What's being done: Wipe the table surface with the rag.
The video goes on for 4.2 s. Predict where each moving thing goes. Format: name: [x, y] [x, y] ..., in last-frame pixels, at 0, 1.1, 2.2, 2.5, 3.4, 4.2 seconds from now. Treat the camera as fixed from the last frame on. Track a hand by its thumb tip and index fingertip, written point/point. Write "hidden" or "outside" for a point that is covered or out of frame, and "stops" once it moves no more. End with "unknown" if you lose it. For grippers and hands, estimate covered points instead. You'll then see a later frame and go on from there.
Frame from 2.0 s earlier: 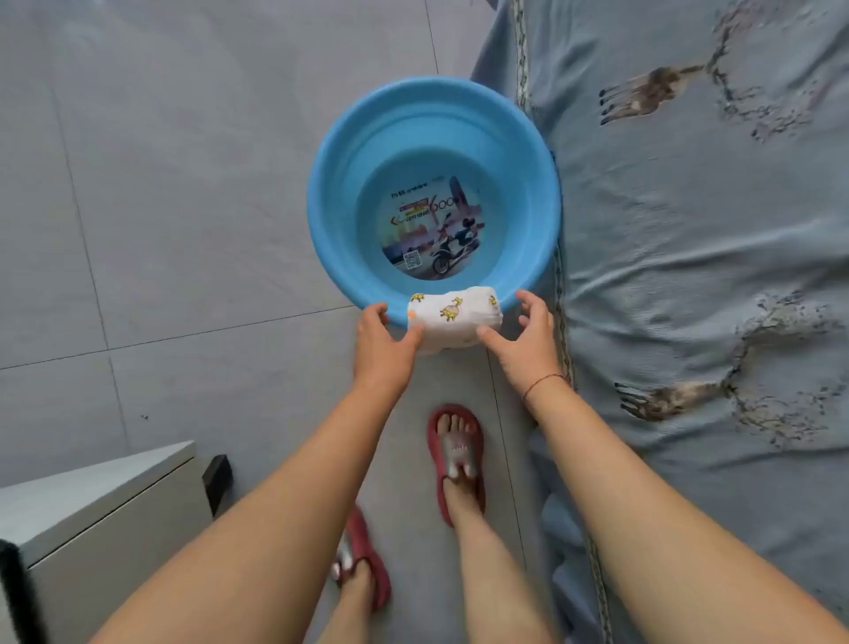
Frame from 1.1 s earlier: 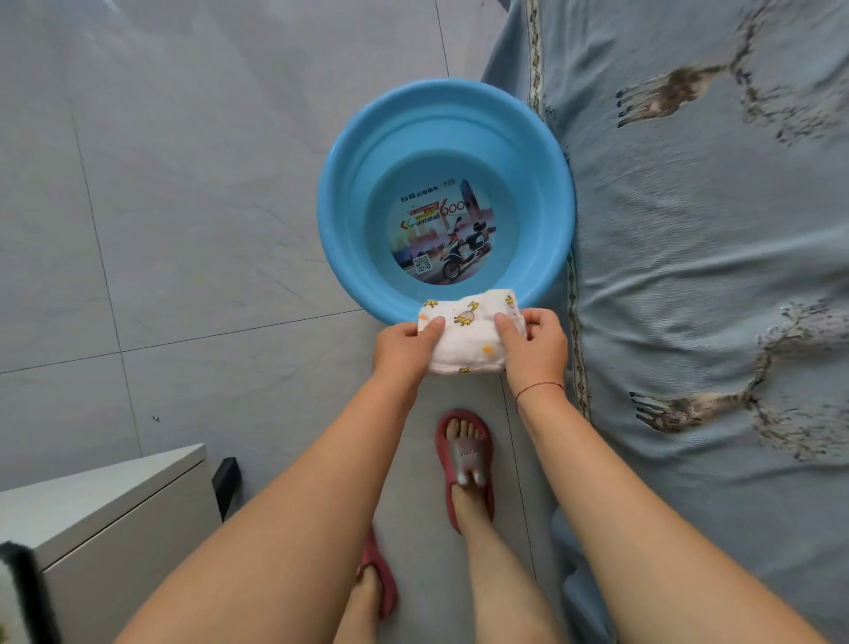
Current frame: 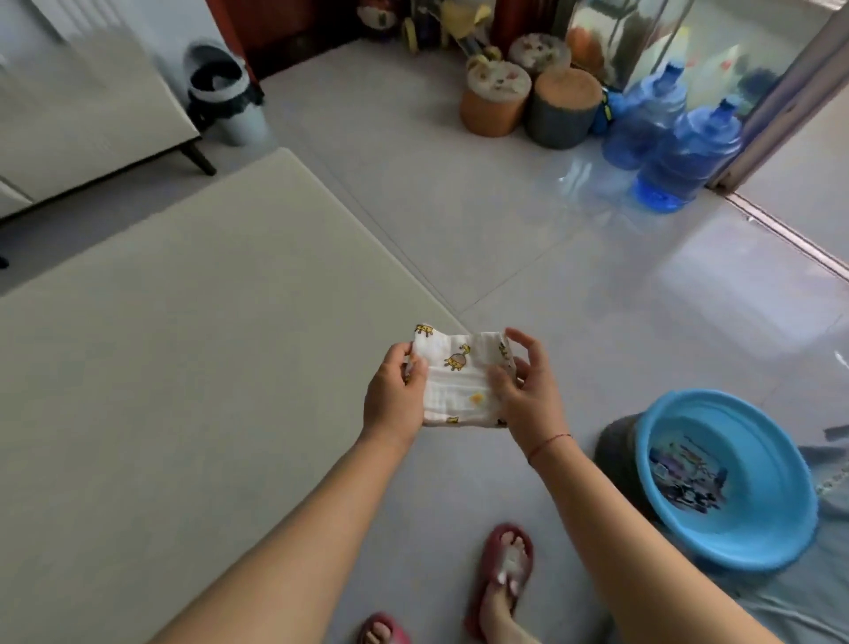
white rag with yellow print: [460, 378] [420, 356] [420, 326] [389, 333] [385, 276] [359, 243]
left hand: [420, 352]/[423, 347] [375, 375]/[355, 352] [367, 379]/[347, 348] [366, 379]/[340, 350] [318, 325]/[288, 307] [316, 324]/[291, 313]
right hand: [496, 369]/[502, 331] [410, 364]/[410, 331] [399, 337]/[397, 311] [372, 352]/[364, 331] [366, 286]/[366, 264] [339, 252]/[341, 232]

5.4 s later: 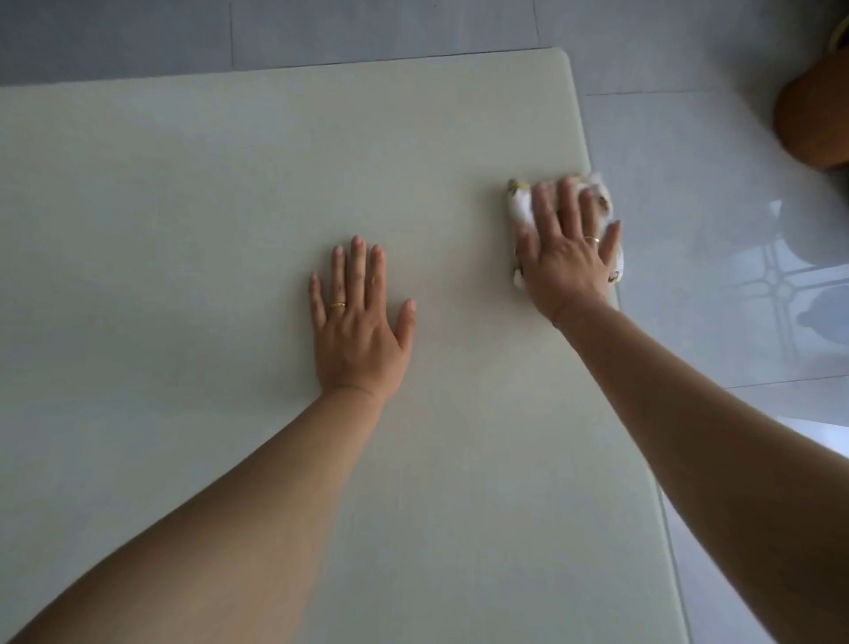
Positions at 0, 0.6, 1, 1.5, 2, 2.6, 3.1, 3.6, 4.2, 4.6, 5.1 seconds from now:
white rag with yellow print: [565, 231] [469, 200] [461, 163] [433, 120] [416, 118] [425, 101] [363, 154] [329, 285] [413, 363] [421, 411] [360, 513]
left hand: [403, 301]/[371, 251] [404, 300]/[370, 251] [405, 301]/[371, 252] [405, 305]/[372, 254] [400, 300]/[372, 254] [281, 314]/[243, 265] [281, 312]/[244, 264] [278, 312]/[241, 264] [256, 447]/[220, 387] [247, 443]/[220, 386] [235, 462]/[200, 406]
right hand: [524, 227]/[540, 187] [427, 214]/[430, 167] [421, 171]/[427, 125] [401, 134]/[397, 89] [378, 118]/[384, 77] [380, 90]/[402, 56] [324, 168]/[326, 121] [299, 308]/[290, 261] [373, 365]/[394, 317] [386, 413]/[409, 366] [313, 540]/[331, 477]

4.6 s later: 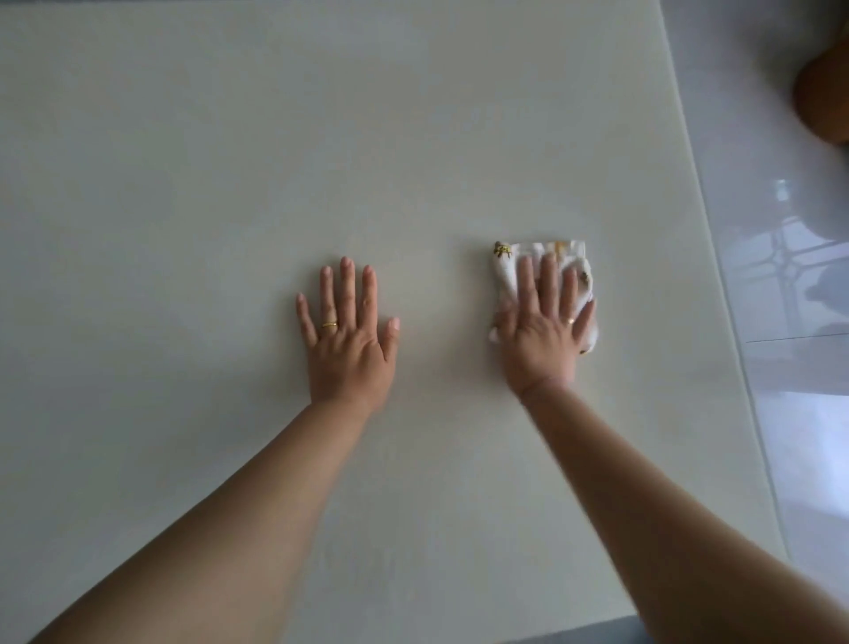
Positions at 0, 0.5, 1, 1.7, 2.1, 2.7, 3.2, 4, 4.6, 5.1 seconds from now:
white rag with yellow print: [544, 293] [497, 375] [469, 440] [585, 497] [598, 542] [544, 582] [459, 538] [294, 558] [415, 408] [430, 350]
left hand: [389, 321]/[363, 271] [380, 336]/[351, 284] [386, 402]/[354, 352] [388, 402]/[355, 347] [338, 511]/[304, 450] [294, 514]/[246, 465] [260, 530]/[215, 482] [225, 547]/[208, 480] [218, 506]/[195, 443] [214, 442]/[185, 393]
right hand: [511, 296]/[531, 255] [455, 399]/[469, 346] [446, 481]/[434, 425] [542, 502]/[570, 452] [563, 556]/[582, 499] [489, 586]/[527, 540] [424, 566]/[444, 496] [259, 607]/[245, 549] [383, 422]/[391, 370] [398, 350]/[420, 302]

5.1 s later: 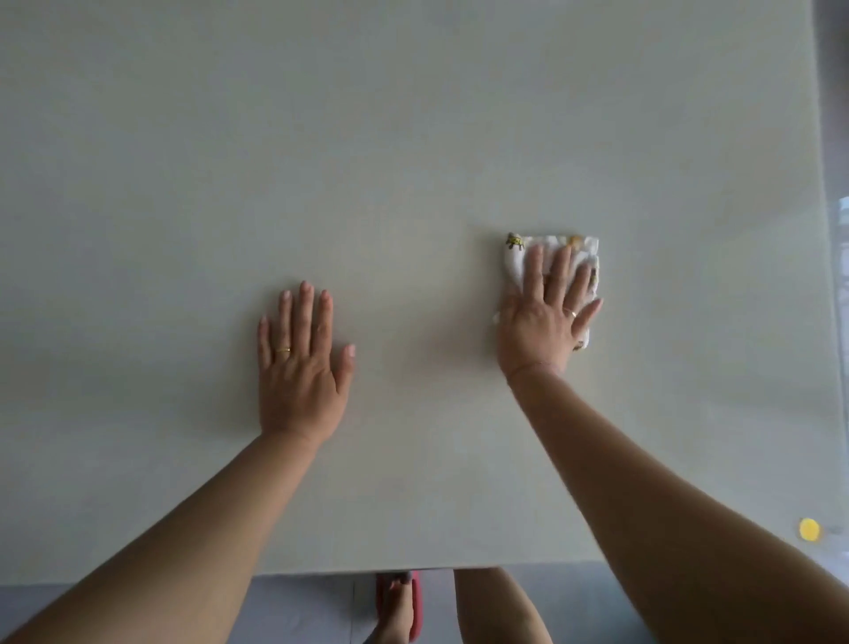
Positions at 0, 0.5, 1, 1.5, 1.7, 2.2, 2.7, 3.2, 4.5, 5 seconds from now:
white rag with yellow print: [549, 288] [524, 265] [494, 234] [421, 188] [466, 173] [511, 134] [528, 94] [530, 49] outside outside
left hand: [344, 343]/[320, 297] [345, 342]/[318, 298] [344, 232]/[324, 189] [345, 232]/[322, 190] [343, 235]/[322, 189] [345, 233]/[322, 189] [355, 138]/[327, 93] [355, 144]/[326, 95] [359, 148]/[329, 98] [219, 130]/[191, 87]
right hand: [518, 284]/[546, 242] [484, 264]/[515, 221] [452, 234]/[481, 192] [386, 202]/[403, 156] [442, 198]/[441, 148] [479, 156]/[489, 109] [497, 111]/[509, 66] [496, 60]/[513, 19] outside [236, 15]/outside

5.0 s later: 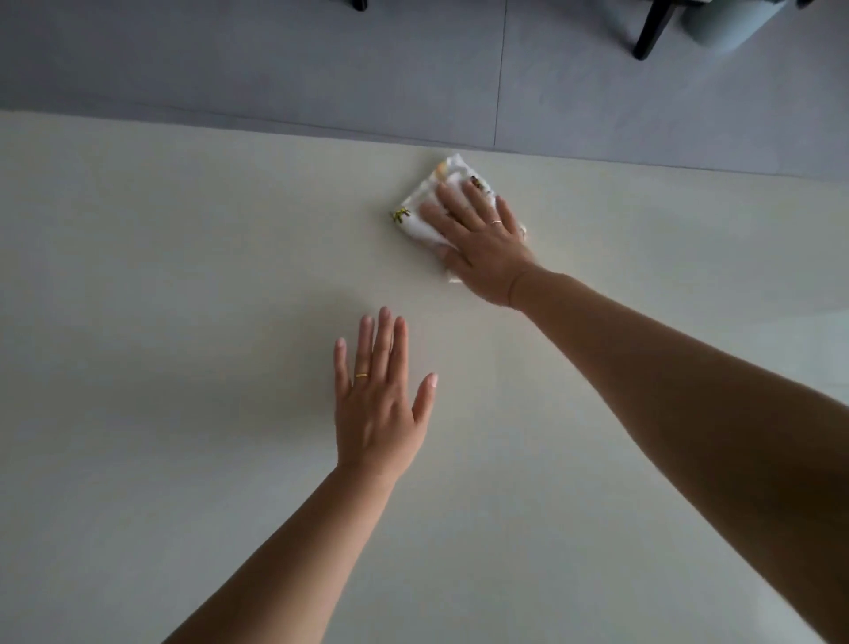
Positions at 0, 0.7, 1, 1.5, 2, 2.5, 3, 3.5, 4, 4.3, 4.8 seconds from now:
white rag with yellow print: [458, 216] [568, 252] [448, 315] [436, 389] [457, 441] [502, 496] [598, 518] [607, 596] outside outside outside
left hand: [426, 373]/[396, 323] [408, 387]/[380, 331] [412, 387]/[379, 333] [352, 478]/[316, 415] [353, 481]/[316, 416] [330, 507]/[283, 444] [342, 576]/[302, 513] [340, 576]/[302, 515] [314, 611]/[284, 547] outside/[298, 592] outside/[296, 594]
right hand: [438, 247]/[423, 201] [540, 259]/[552, 220] [432, 343]/[427, 297] [417, 422]/[411, 372] [434, 475]/[434, 419] [479, 519]/[481, 466] [557, 496]/[588, 454] [565, 580]/[588, 527] outside/[600, 621] outside outside

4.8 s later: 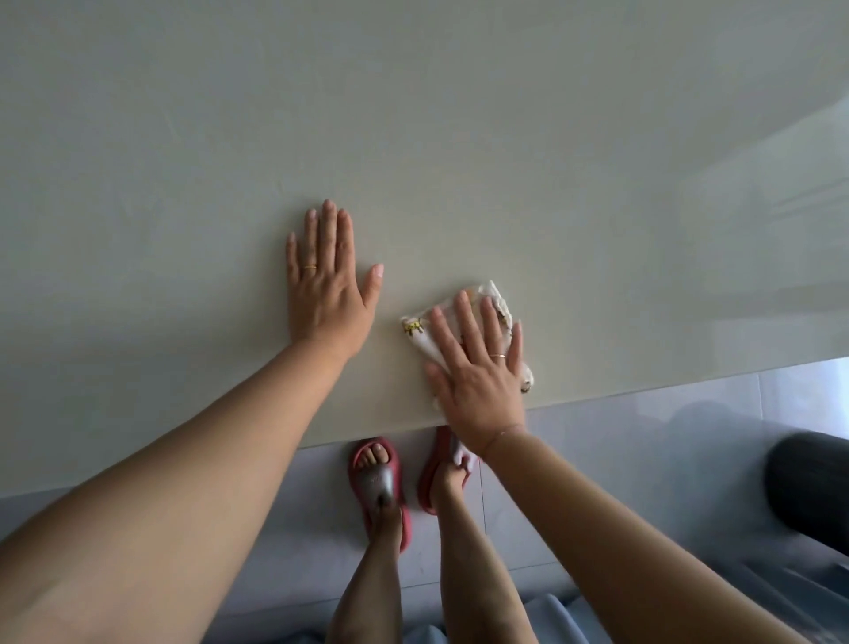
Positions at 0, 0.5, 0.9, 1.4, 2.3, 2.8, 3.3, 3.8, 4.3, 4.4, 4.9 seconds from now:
white rag with yellow print: [467, 341] [392, 377] [479, 339] [437, 333] [335, 283] [282, 237] [231, 180] [235, 120] [211, 60] [301, 6] outside
left hand: [373, 267]/[337, 213] [286, 325]/[240, 283] [287, 326]/[243, 286] [287, 325]/[237, 276] outside outside [50, 163]/outside [44, 115]/outside [42, 113]/outside [43, 112]/outside [40, 75]/outside
right hand: [432, 360]/[438, 309] [355, 395]/[373, 336] [433, 333]/[469, 287] [389, 328]/[424, 281] [293, 276]/[332, 231] [243, 235]/[273, 184] [201, 203]/[202, 143] [203, 151]/[198, 98] [191, 105]/[168, 40] [265, 24]/outside outside

